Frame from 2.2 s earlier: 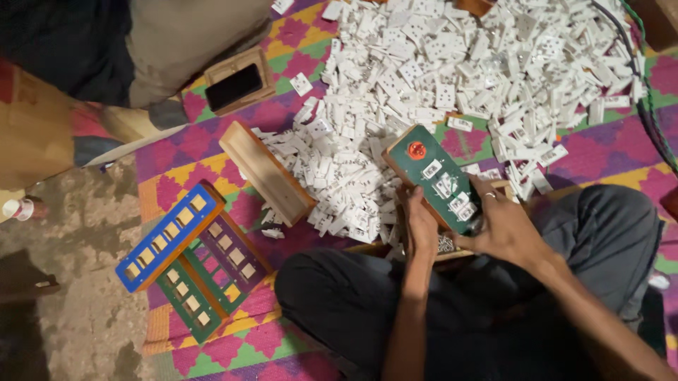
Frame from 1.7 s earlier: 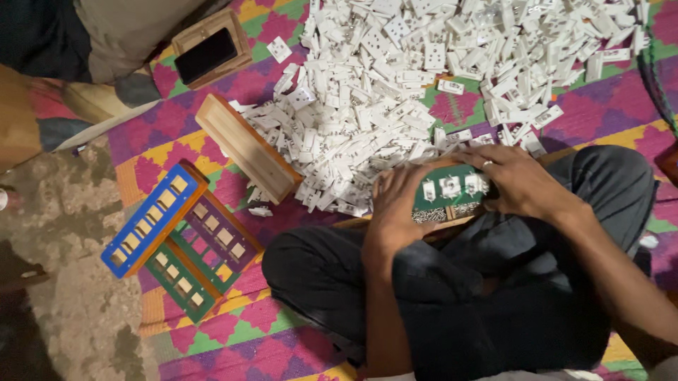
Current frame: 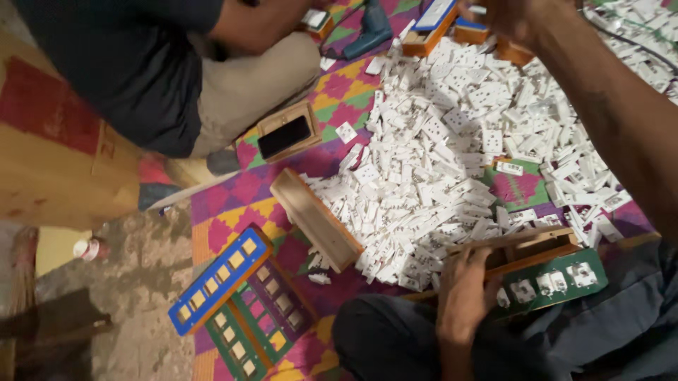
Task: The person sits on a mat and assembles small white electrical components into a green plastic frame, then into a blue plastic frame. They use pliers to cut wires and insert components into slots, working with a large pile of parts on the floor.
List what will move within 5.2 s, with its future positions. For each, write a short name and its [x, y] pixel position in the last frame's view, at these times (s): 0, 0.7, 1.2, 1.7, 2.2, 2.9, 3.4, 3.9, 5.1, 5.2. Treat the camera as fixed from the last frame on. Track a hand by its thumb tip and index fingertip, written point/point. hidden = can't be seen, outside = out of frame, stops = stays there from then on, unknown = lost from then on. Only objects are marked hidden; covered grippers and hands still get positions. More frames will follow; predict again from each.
green switch panel with orange socket: [535, 286] [523, 305] [523, 305] [528, 291] [559, 260] [523, 240] [571, 273] [573, 275] [576, 265] [574, 260]
blue-handled pliers: hidden [418, 43] [418, 43] [528, 106] outside outside outside outside outside outside
long wooden switch box with orange sides: [519, 251] [506, 270] [506, 270] [503, 258] outside stops
left hand: [497, 278]/[487, 250] [446, 255]/[444, 246] [457, 256]/[453, 255] [492, 330]/[495, 282] [552, 264]/[551, 224] [482, 208]/[531, 222] [521, 206]/[585, 232] [529, 209]/[593, 244] [524, 203]/[587, 234] [523, 203]/[586, 232]
right hand: outside [553, 25]/[543, 35] [412, 72]/[430, 65] [562, 113]/[555, 124] outside [622, 304]/[642, 248] [626, 286]/[667, 205] [618, 279]/[656, 200] [606, 272]/[652, 189] [604, 273]/[652, 190]

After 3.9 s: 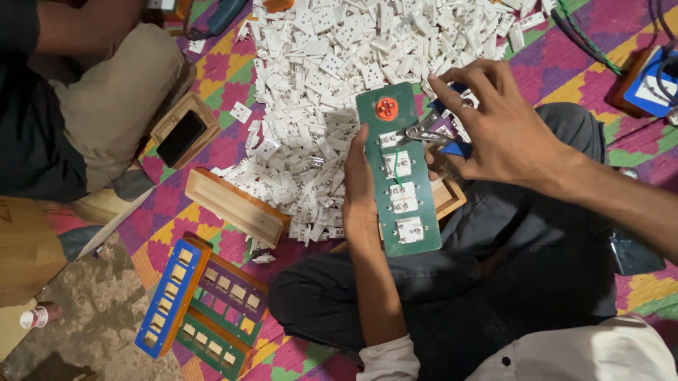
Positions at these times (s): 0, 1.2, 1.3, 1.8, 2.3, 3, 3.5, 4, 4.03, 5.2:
green switch panel with orange socket: [398, 169] [399, 160] [396, 156] [395, 155] [410, 151] [397, 163] [413, 162] [411, 167] [408, 168] [349, 172]
blue-handled pliers: [438, 130] [431, 120] [429, 120] [423, 111] [425, 112] [461, 122] [455, 125] [448, 130] [452, 124] [423, 193]
left hand: [360, 123]/[419, 135] [354, 119]/[414, 127] [354, 119]/[414, 125] [346, 123]/[402, 117] [363, 120]/[420, 111] [352, 125]/[404, 126] [377, 126]/[425, 130] [375, 130]/[427, 122] [372, 130]/[430, 124] [309, 146]/[350, 141]
right hand: [437, 158]/[435, 79] [436, 155]/[431, 69] [436, 157]/[431, 70] [433, 148]/[415, 72] [436, 131]/[417, 73] [459, 131]/[450, 136] [459, 145]/[439, 122] [463, 152]/[445, 98] [472, 145]/[451, 93] [436, 184]/[429, 169]

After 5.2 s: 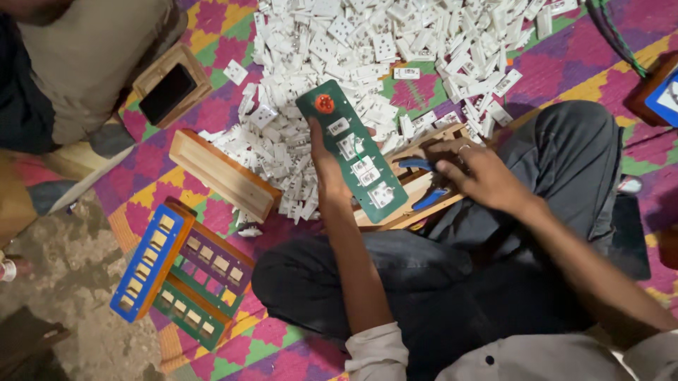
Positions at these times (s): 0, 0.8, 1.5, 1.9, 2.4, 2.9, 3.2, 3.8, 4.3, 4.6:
green switch panel with orange socket: [353, 151] [406, 158] [439, 156] [422, 159] [415, 160] [416, 156] [413, 156] [416, 159] [407, 162] [406, 164]
blue-handled pliers: [432, 180] [477, 111] [475, 88] [497, 81] [448, 121] [446, 121] [446, 118] [440, 109] [431, 110] [429, 107]
left hand: [312, 120]/[356, 119] [373, 114]/[426, 125] [394, 117]/[449, 112] [386, 115]/[438, 122] [380, 114]/[432, 118] [379, 112]/[436, 117] [371, 113]/[431, 111] [369, 112]/[433, 122] [377, 109]/[431, 128] [380, 113]/[431, 134]
right hand: [440, 171]/[434, 156] [486, 110]/[478, 100] [477, 78]/[463, 81] [485, 115]/[495, 43] [453, 149]/[465, 58] [447, 148]/[463, 47] [446, 146]/[452, 48] [453, 118]/[434, 70] [459, 137]/[422, 71] [463, 128]/[414, 76]

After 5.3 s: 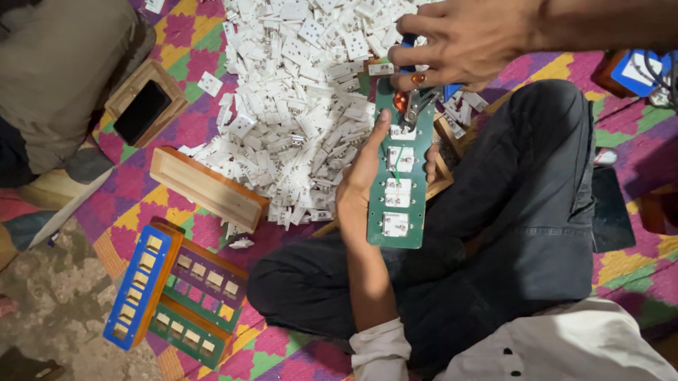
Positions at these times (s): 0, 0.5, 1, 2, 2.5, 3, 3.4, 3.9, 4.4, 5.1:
green switch panel with orange socket: [400, 164] [412, 168] [407, 169] [378, 153] [385, 142] [389, 140] [390, 142] [384, 142] [386, 148] [383, 151]
blue-handled pliers: [422, 90] [419, 91] [432, 90] [474, 68] [489, 57] [463, 76] stops
left hand: [384, 110]/[428, 136] [383, 111]/[443, 141] [382, 112]/[439, 139] [336, 112]/[392, 110] [344, 110]/[397, 109] [353, 114]/[390, 105] [351, 111]/[384, 103] [354, 110]/[383, 110] [359, 113]/[389, 117] [350, 117]/[385, 122]
right hand: [466, 76]/[393, 76] [428, 76]/[392, 91] [476, 84]/[403, 79] [473, 83]/[475, 76] [470, 70]/[502, 35] [391, 132]/[396, 118] [395, 122]/[397, 104] [403, 129]/[398, 124] [393, 123]/[393, 111] [393, 115]/[393, 97]

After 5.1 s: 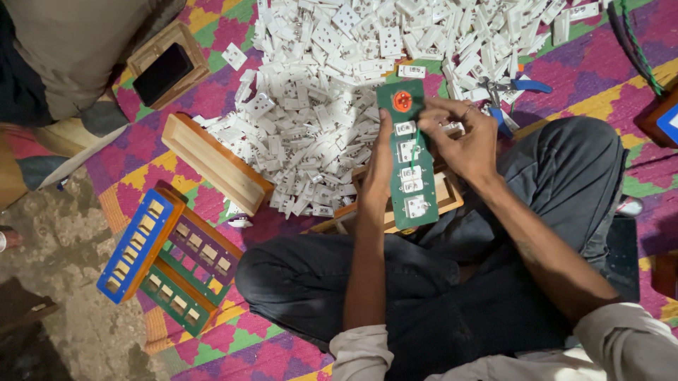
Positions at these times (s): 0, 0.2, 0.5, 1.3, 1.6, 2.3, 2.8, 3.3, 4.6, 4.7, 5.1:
green switch panel with orange socket: [408, 155] [410, 155] [414, 146] [412, 145] [412, 146] [413, 146] [407, 147] [412, 145] [416, 135] stops
left hand: [381, 114]/[415, 124] [374, 113]/[418, 122] [379, 117]/[408, 111] [376, 136]/[388, 120] [376, 136]/[384, 120] [375, 130]/[400, 118] [367, 136]/[383, 120] [378, 136]/[395, 121] [403, 164]/[420, 115] [401, 166]/[419, 116] [401, 175]/[416, 114]
right hand: [427, 120]/[430, 102] [429, 125]/[432, 113] [419, 132]/[424, 121] [425, 141]/[431, 136] [424, 142]/[433, 136] [427, 139]/[426, 125] [424, 141]/[432, 125] [431, 140]/[428, 133] [440, 140]/[448, 139] [435, 142]/[443, 139] [439, 146]/[445, 142]

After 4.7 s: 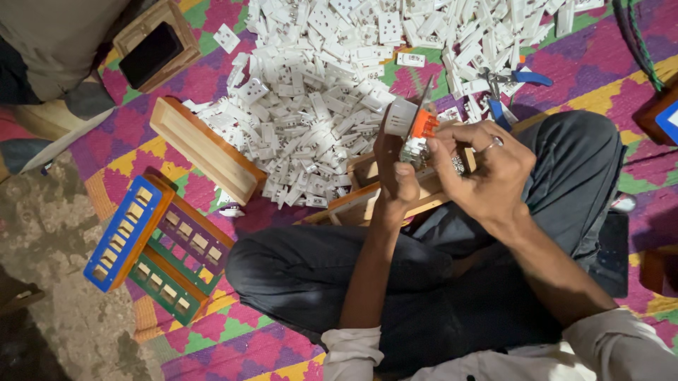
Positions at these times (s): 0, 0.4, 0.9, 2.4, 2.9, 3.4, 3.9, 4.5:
green switch panel with orange socket: [417, 132] [416, 134] [415, 132] [422, 139] [408, 135] [421, 147] [420, 140] [433, 136]
left hand: [401, 164]/[421, 111] [401, 173]/[417, 109] [402, 166]/[413, 109] [414, 170]/[415, 110] [394, 168]/[409, 117] [403, 187]/[415, 106] [399, 174]/[433, 126] [409, 179]/[434, 123]
right hand: [437, 139]/[445, 137] [441, 144]/[447, 139] [440, 142]/[446, 137] [436, 139]/[445, 134] [432, 140]/[435, 127] [450, 143]/[454, 132] [445, 145]/[450, 131] [451, 149]/[458, 143]

